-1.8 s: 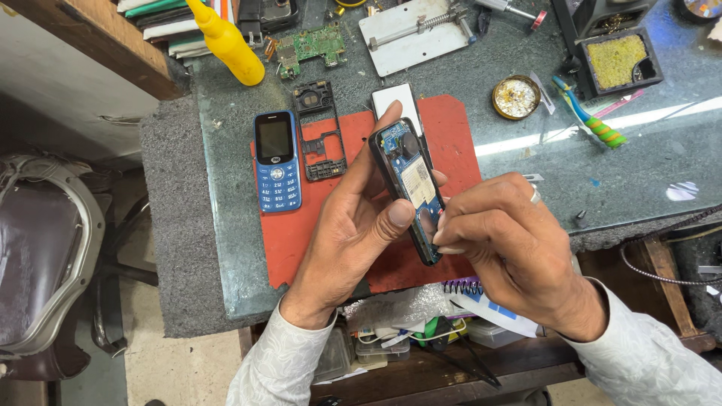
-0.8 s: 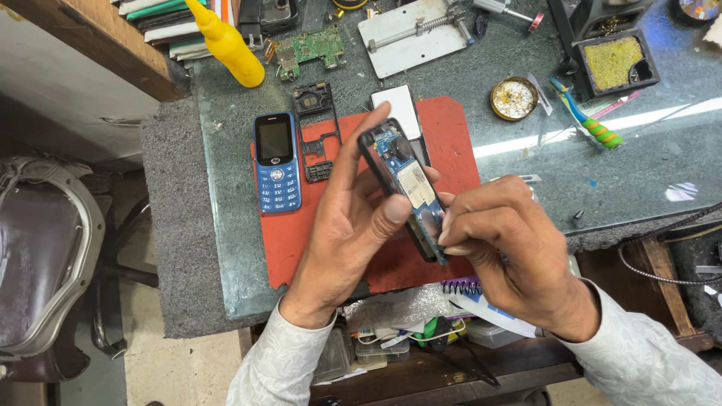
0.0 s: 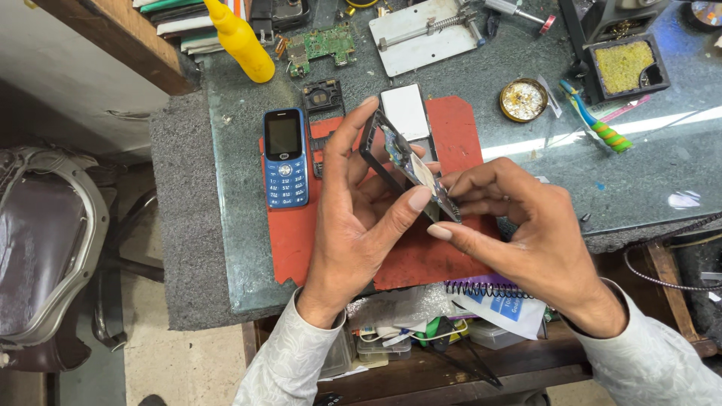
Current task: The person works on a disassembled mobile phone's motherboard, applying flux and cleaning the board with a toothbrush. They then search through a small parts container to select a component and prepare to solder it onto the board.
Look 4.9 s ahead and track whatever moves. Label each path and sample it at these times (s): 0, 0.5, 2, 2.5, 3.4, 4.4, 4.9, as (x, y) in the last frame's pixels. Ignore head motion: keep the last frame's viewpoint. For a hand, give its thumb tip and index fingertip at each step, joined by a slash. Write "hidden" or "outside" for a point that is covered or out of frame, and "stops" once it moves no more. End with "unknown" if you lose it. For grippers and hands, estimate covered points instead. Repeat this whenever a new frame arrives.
blue phone motherboard: (419, 170) (420, 170) (463, 164) (424, 186) (391, 190) stops
black phone front housing with keypad: (391, 176) (394, 175) (392, 112) stops
left hand: (424, 193)/(367, 104) (428, 193)/(364, 104) (371, 143)/(317, 72) (423, 209)/(435, 198) (396, 209)/(405, 190) (396, 206)/(404, 184) (396, 206)/(404, 182)
right hand: (440, 232)/(455, 191) (458, 216)/(466, 176) (491, 212)/(603, 157) (450, 249)/(534, 173) (467, 221)/(458, 216) (463, 231)/(455, 229) (464, 232)/(455, 229)

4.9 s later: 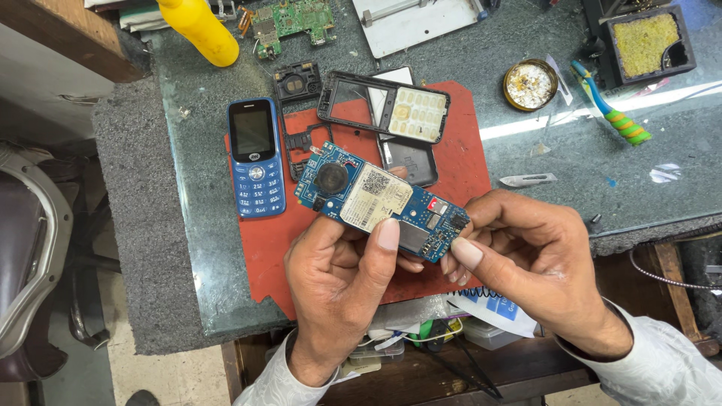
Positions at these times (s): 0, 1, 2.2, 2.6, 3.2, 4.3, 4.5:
blue phone motherboard: (381, 202) (450, 187) (455, 214) (442, 211) (437, 206) stops
clear plastic hinged box of metal parts: (314, 361) (314, 361) (314, 361) (314, 361) (321, 362) (327, 259) (329, 272)
left hand: (389, 226)/(398, 193) (421, 252)/(413, 222) (360, 230)/(352, 222) (300, 349)/(287, 350) (295, 403)/(300, 364) (342, 334)/(315, 252) (343, 337)/(323, 254)
right hand: (467, 248)/(457, 243) (491, 210)/(480, 185) (486, 243)/(480, 213) (471, 252)/(478, 238) (489, 270)/(496, 283) (401, 324)/(368, 289) (409, 320)/(366, 289)

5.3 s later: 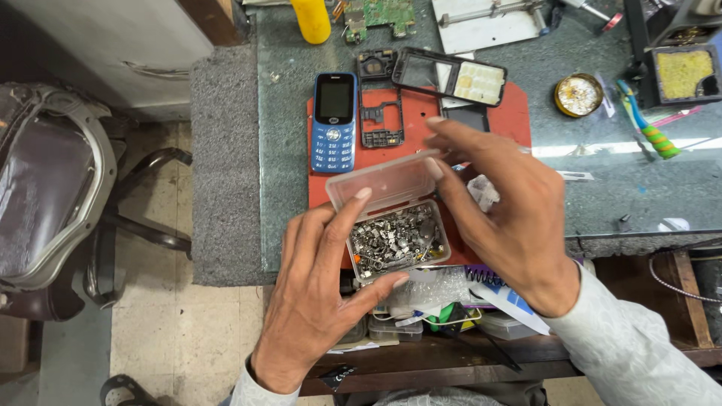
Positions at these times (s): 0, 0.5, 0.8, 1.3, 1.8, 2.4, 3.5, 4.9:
clear plastic hinged box of metal parts: (393, 229) (404, 217) (405, 216) (402, 214) (397, 215) (395, 216) (411, 220) (361, 324)
left hand: (405, 284)/(358, 193) (410, 273)/(364, 163) (410, 272)/(364, 166) (407, 271)/(362, 168) (407, 273)/(361, 174) (409, 277)/(361, 177) (442, 276)/(445, 199) (349, 346)/(380, 299)
right hand: (437, 165)/(438, 126) (496, 203)/(494, 201) (492, 215)/(485, 214) (473, 234)/(458, 229) (441, 256)/(406, 239) (437, 248)/(414, 228) (516, 189)/(517, 184) (588, 145)/(596, 139)

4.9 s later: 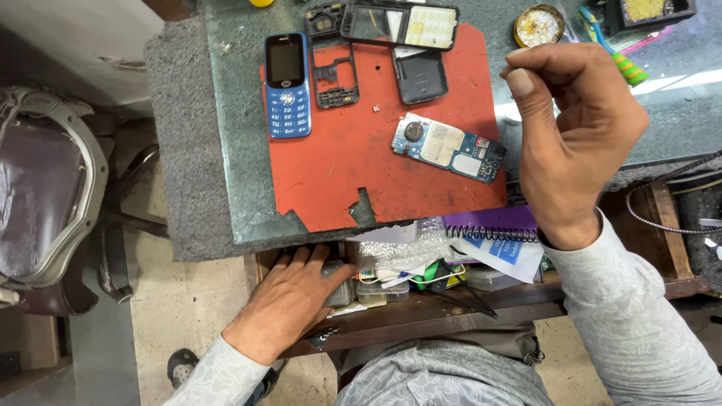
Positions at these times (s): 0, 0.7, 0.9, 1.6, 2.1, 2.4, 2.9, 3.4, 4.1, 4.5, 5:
blue phone motherboard: (448, 147) (448, 147) (448, 147) (457, 166) (430, 165) (429, 167) (412, 159) stops
clear plastic hinged box of metal parts: (336, 284) (342, 285) (346, 289) (344, 283) (344, 283) (344, 283) (339, 285) (335, 286) (334, 290) (329, 179) (303, 195)
tiny metal component: (504, 72) (523, 61) (543, 51) (501, 81) (494, 123) (498, 125) (480, 134) (504, 94) (508, 110) hidden hidden
left hand: (328, 307)/(355, 260) (323, 301)/(358, 267) (332, 310)/(356, 258) (474, 182)/(480, 126) (452, 183)/(447, 125) (446, 182)/(442, 125) (444, 232)/(426, 202) (323, 310)/(323, 261) (310, 288)/(330, 253) (318, 179)/(306, 141) (320, 238)/(280, 166)
right hand: (516, 69)/(525, 62) (532, 60)/(544, 55) (556, 53)/(565, 46) (514, 83)/(507, 70) (505, 126)/(505, 111) (508, 126)/(507, 117) (496, 133)/(504, 114) (517, 96)/(518, 83) (517, 105)/(524, 102) (450, 179)/(439, 167) (367, 218)/(363, 211)

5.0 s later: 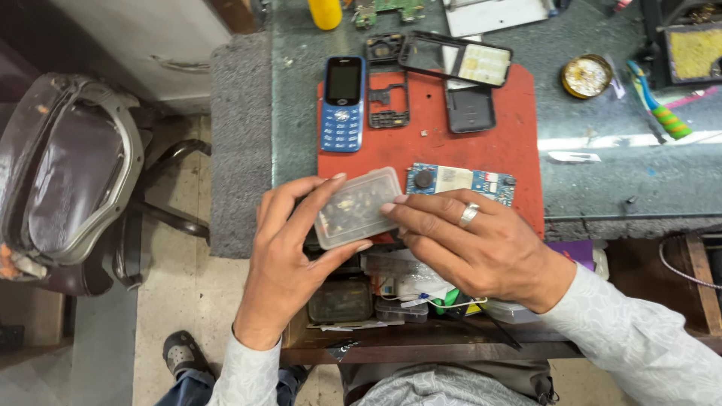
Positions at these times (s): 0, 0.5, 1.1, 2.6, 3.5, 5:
clear plastic hinged box of metal parts: (359, 208) (341, 214) (338, 205) (335, 203) (334, 202) (384, 197)
left hand: (365, 250)/(339, 178) (354, 250)/(290, 165) (362, 248)/(297, 178) (363, 246)/(290, 180) (360, 249)/(287, 181) (399, 248)/(327, 147)
right hand: (417, 237)/(414, 229) (379, 206)/(392, 197) (397, 168)/(401, 167) (397, 219)/(368, 212) (369, 240)/(336, 210) (468, 198)/(479, 148)

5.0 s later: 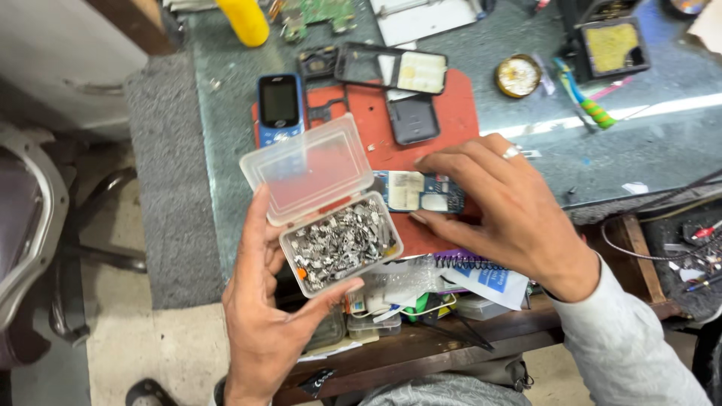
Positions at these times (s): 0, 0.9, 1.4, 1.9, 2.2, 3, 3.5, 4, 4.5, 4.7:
blue phone motherboard: (412, 192) (426, 158) stops
clear plastic hinged box of metal parts: (334, 229) (375, 219) (386, 223) (392, 209) (394, 212) (384, 208) (369, 200) (359, 193) stops
left hand: (358, 280)/(262, 184) (391, 276)/(311, 195) (349, 198)/(329, 156) (359, 127)/(344, 115) (367, 130)/(354, 114) (357, 136)/(354, 126) (348, 127)/(334, 123) (338, 131)/(327, 129) stops
right hand: (422, 216)/(425, 165) (682, 177)/(672, 167) (599, 240)/(596, 237) (469, 375)/(510, 360) (454, 400)/(471, 380) (572, 300)/(550, 279) (439, 218)/(423, 206) (414, 244)/(387, 228) stops

